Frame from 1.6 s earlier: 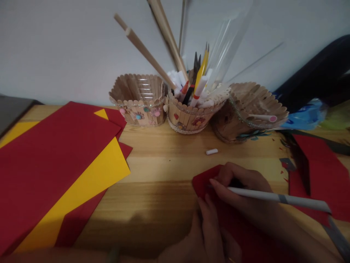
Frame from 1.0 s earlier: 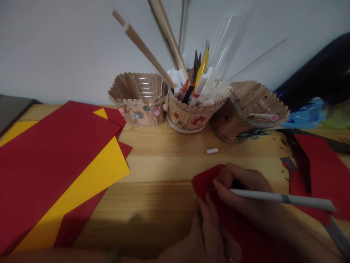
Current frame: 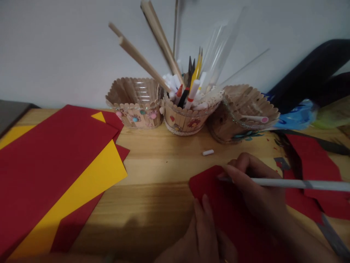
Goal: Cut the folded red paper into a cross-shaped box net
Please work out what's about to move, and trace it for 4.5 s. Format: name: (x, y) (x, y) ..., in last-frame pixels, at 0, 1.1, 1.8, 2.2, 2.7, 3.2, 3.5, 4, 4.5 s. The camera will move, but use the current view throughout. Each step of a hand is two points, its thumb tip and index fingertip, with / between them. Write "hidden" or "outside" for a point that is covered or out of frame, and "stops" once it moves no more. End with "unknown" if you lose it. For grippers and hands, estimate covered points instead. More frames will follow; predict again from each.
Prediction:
white marker pen with grey band: (287, 183) (294, 194) (288, 184) (286, 192) (281, 189) (283, 186) (283, 186) (281, 186) (280, 187)
left hand: (219, 234)/(215, 232) (212, 225)/(221, 237) (210, 222)/(221, 235) (209, 221)/(222, 233) (207, 222)/(222, 234) (213, 225)/(222, 239) (214, 220)/(222, 239) (210, 223)/(223, 238) (212, 221)/(224, 236)
right hand: (223, 163)/(241, 180) (224, 172)/(243, 184) (222, 167)/(242, 177) (222, 170)/(239, 182) stops

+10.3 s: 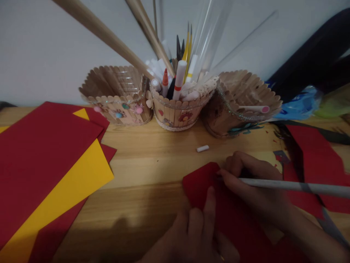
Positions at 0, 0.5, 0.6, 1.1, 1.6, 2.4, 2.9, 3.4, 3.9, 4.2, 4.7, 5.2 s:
white marker pen with grey band: (287, 186) (314, 179) (315, 194) (293, 212) (294, 212) (282, 219) (280, 220) (277, 220) (280, 219) stops
red cross-shaped paper box net: (236, 224) (241, 227) (241, 227) (242, 237) (242, 238) (241, 246) stops
left hand: (206, 226)/(216, 244) (212, 238)/(211, 247) (211, 235)/(212, 243) (224, 244)/(214, 256) (220, 243)/(212, 251) (219, 253)/(216, 259) (216, 248)/(207, 252) (223, 254)/(209, 254) (221, 254)/(209, 254) (220, 258)/(210, 254) (220, 260)/(210, 256) (219, 251)/(209, 255)
right hand: (220, 170)/(240, 180) (250, 157)/(279, 175) (248, 173)/(282, 187) (220, 187)/(243, 202) (218, 186)/(241, 201) (213, 193)/(234, 212) (211, 194)/(230, 211) (210, 195)/(229, 212) (214, 194)/(235, 215) (211, 193)/(231, 210) (212, 191)/(231, 208) (213, 193)/(236, 210)

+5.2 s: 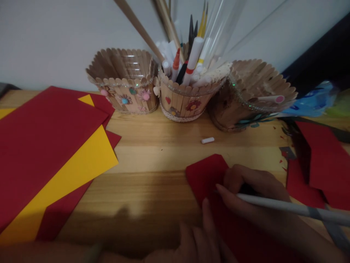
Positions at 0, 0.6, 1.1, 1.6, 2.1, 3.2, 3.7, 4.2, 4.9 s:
white marker pen with grey band: (286, 207) outside outside (282, 177) (281, 172) (279, 181) (280, 183) (288, 189) (278, 185)
red cross-shaped paper box net: (242, 234) (250, 236) (259, 245) (259, 241) (262, 250) (263, 250) (256, 237) (253, 231) (255, 233)
left hand: (220, 236)/(210, 240) (223, 239)/(221, 212) (220, 240)/(214, 219) (215, 227)/(214, 226) (219, 241)/(210, 218) (218, 233)/(209, 230) (212, 222)/(209, 225) (211, 216)/(212, 219) (213, 219)/(211, 222)
right hand: (217, 183)/(240, 200) (265, 166)/(298, 177) (258, 169)/(290, 190) (217, 164)/(235, 173) (218, 158)/(237, 169) (219, 165)/(233, 174) (220, 164)/(235, 177) (221, 166)/(235, 176) (217, 166)/(229, 179)

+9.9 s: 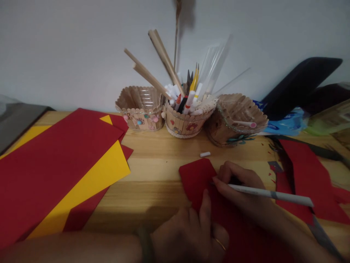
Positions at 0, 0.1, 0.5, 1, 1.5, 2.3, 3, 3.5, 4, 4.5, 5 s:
white marker pen with grey band: (262, 192) (262, 192) (259, 191) (265, 189) (258, 190) (263, 181) hidden (275, 185) (273, 181) (267, 188) (266, 187)
red cross-shaped paper box net: (242, 235) (242, 235) (241, 234) (242, 235) (244, 240) (241, 243) (240, 237) (236, 227) (234, 223) (236, 226) (236, 226)
left hand: (209, 222)/(209, 229) (209, 222)/(209, 229) (209, 224)/(209, 230) (210, 224)/(209, 230) (211, 224)/(208, 228) (215, 251)/(210, 226) outside/(212, 203) (218, 255)/(208, 206) (218, 240)/(209, 206) (227, 253)/(209, 208) outside/(208, 211)
right hand: (215, 177)/(229, 188) (215, 178)/(229, 188) (212, 174)/(225, 185) (215, 175)/(230, 185) (212, 174)/(226, 184) (217, 171)/(232, 181) (323, 159)/(341, 181) (216, 179)/(234, 184) (234, 158)/(228, 181) (217, 175)/(232, 183) (217, 174)/(231, 184)

